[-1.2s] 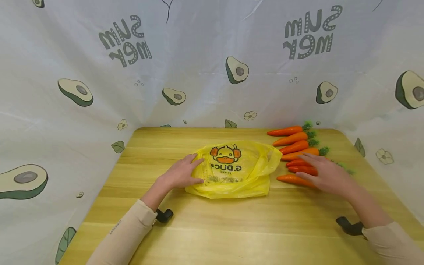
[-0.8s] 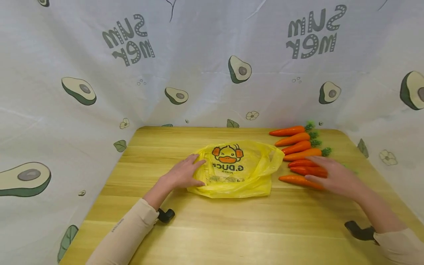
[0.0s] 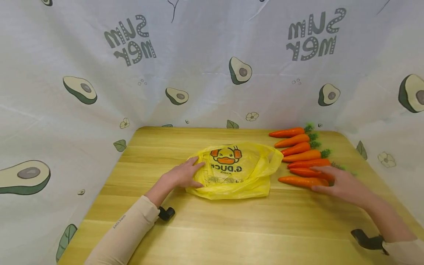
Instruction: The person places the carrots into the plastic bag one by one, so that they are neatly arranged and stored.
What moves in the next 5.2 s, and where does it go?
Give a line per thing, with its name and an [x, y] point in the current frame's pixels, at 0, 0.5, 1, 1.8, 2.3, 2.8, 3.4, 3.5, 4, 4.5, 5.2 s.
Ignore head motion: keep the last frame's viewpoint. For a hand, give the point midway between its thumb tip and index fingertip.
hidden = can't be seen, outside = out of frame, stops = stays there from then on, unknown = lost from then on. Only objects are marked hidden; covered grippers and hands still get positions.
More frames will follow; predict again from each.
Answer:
orange toy carrot: [305, 182] [306, 182] [307, 184] [308, 185] [308, 185] [309, 183] [306, 172] [306, 168] [302, 154] [284, 148] [243, 147]
right hand: [319, 178] [319, 185] [320, 187] [321, 186] [321, 186] [322, 184] [321, 171] [321, 169] [316, 154] [295, 149] [256, 145]

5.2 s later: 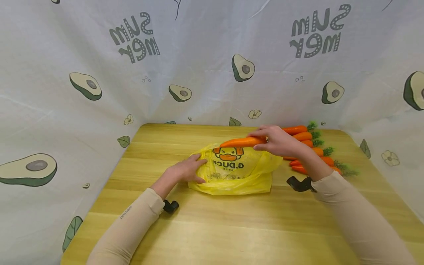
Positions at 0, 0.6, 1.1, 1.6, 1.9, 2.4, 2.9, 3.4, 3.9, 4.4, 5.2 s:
orange toy carrot: [245, 142] [233, 149] stops
right hand: [259, 142] [247, 149] [247, 152] [245, 150] [245, 148] [246, 148] [246, 150] [245, 148] [247, 147] [247, 148] [251, 148]

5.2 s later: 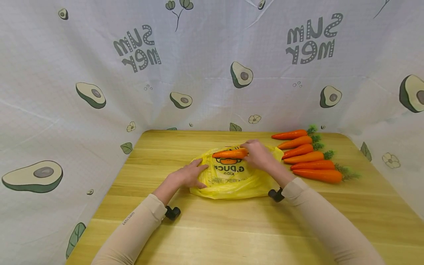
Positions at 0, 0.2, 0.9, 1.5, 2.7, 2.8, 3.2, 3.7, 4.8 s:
right hand: [251, 152] [254, 152] [272, 146] [295, 148] [318, 162] [320, 162] [324, 165] [332, 168] [335, 175]

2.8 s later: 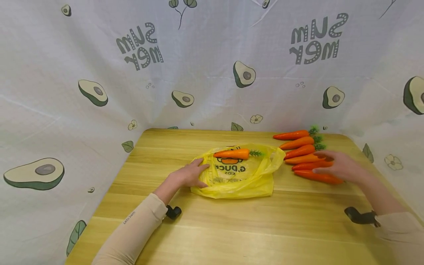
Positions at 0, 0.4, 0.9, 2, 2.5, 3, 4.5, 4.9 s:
right hand: [322, 163] [327, 167] [334, 170] [337, 177] [337, 179] [337, 180] [338, 174] [338, 168]

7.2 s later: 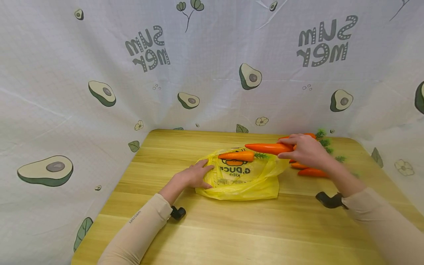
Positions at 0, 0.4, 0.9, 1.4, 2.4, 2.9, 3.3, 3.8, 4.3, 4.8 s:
red-orange toy carrot: [273, 149] [260, 148] [247, 150] [241, 153] [238, 162] stops
right hand: [286, 150] [274, 149] [260, 151] [255, 155] [252, 163] [251, 164] [251, 164] [256, 160] [268, 157] [284, 153]

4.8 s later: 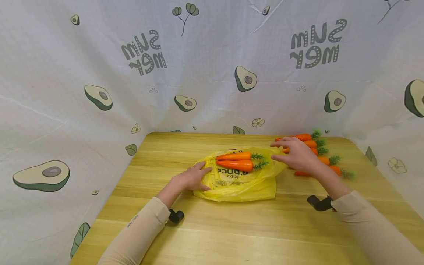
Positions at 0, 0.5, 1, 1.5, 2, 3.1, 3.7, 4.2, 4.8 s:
red-orange toy carrot: [307, 173] [307, 173] [307, 173] [307, 173] [307, 173] [307, 173] [316, 172] [317, 175] [316, 175]
right hand: [280, 153] [295, 152] [307, 153] [319, 156] unknown

